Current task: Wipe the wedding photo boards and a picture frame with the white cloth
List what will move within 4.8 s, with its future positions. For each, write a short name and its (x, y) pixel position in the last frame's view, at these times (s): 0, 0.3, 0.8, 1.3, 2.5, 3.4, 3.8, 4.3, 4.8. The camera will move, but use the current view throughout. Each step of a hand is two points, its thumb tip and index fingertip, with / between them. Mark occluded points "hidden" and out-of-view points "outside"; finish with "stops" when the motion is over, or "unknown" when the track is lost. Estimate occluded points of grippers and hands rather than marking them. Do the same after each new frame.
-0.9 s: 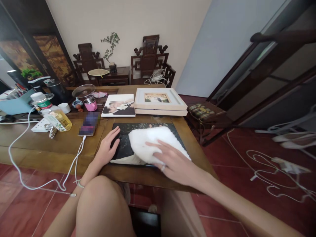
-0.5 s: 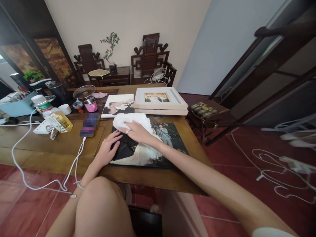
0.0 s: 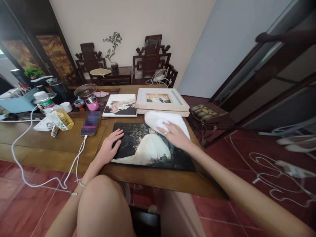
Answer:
white cloth: (168, 126) (164, 161) (173, 126) (163, 163) (166, 126) (172, 130) (169, 154) (182, 140) (172, 129)
right hand: (158, 128)/(154, 130) (166, 186)/(158, 188) (163, 132)/(160, 134) (170, 189)/(161, 193) (159, 134)/(155, 135) (165, 140)/(161, 142) (172, 174)/(167, 177) (178, 154)/(175, 157) (164, 137)/(161, 139)

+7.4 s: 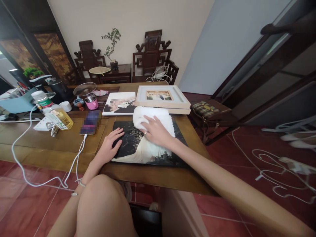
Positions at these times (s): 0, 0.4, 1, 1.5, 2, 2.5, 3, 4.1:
white cloth: (154, 122) (151, 159) (154, 136) (155, 139) (151, 140) (162, 131) (157, 151) (150, 156)
right hand: (143, 129)/(139, 128) (151, 186)/(140, 184) (143, 146)/(138, 144) (152, 154)/(145, 155) (145, 158)/(137, 156) (156, 143)/(151, 142) (153, 171)/(144, 170) (151, 181)/(141, 180)

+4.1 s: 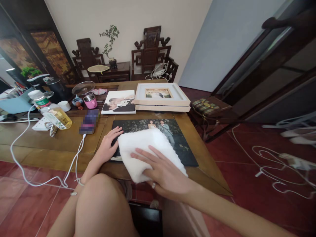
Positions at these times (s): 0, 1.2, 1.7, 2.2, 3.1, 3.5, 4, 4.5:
white cloth: (150, 154) (165, 128) (160, 155) (169, 130) (168, 128) (166, 147) (162, 149) (159, 158)
right hand: (151, 180)/(140, 179) (159, 139)/(155, 142) (159, 179)/(146, 178) (161, 143)/(154, 142) (158, 138)/(155, 138) (157, 166)/(150, 165) (156, 166)/(147, 164) (161, 185)/(149, 184)

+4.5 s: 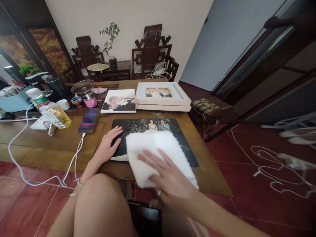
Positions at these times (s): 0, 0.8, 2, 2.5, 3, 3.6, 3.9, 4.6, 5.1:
white cloth: (159, 159) (171, 149) (176, 155) (177, 124) (184, 150) (180, 127) (187, 149) (170, 127) (172, 155)
right hand: (161, 185)/(149, 184) (168, 169)/(160, 171) (178, 177)/(172, 183) (169, 135)/(166, 137) (184, 169)/(180, 173) (173, 140)/(171, 142) (184, 167)/(180, 172) (161, 137)/(157, 138) (174, 178)/(169, 184)

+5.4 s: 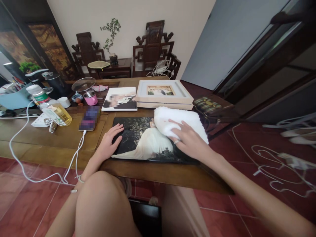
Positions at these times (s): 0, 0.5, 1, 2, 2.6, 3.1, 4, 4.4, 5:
white cloth: (180, 125) (164, 134) (170, 125) (174, 125) (166, 145) (175, 123) (178, 130) (175, 154) (165, 136)
right hand: (172, 137)/(168, 138) (160, 152)/(151, 152) (166, 138)/(161, 140) (166, 136)/(162, 136) (165, 166)/(158, 169) (168, 135)/(164, 135) (171, 143)/(166, 145) (179, 179)/(173, 185) (161, 154)/(156, 157)

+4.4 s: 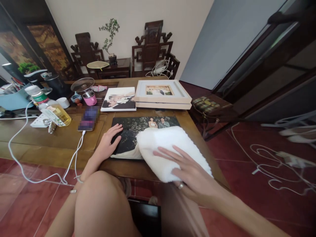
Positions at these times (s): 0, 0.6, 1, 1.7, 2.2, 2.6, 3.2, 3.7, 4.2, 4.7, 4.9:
white cloth: (172, 153) (163, 136) (162, 136) (163, 156) (162, 118) (156, 148) (162, 124) (161, 127) (146, 151) (162, 120) (150, 137)
right hand: (177, 178)/(171, 184) (159, 154)/(154, 157) (161, 152)/(154, 154) (167, 181)/(161, 186) (153, 127)/(150, 127) (159, 170)/(149, 171) (153, 137)/(150, 137) (156, 141)/(150, 142) (148, 176)/(137, 175) (152, 130)/(149, 129) (148, 156)/(139, 157)

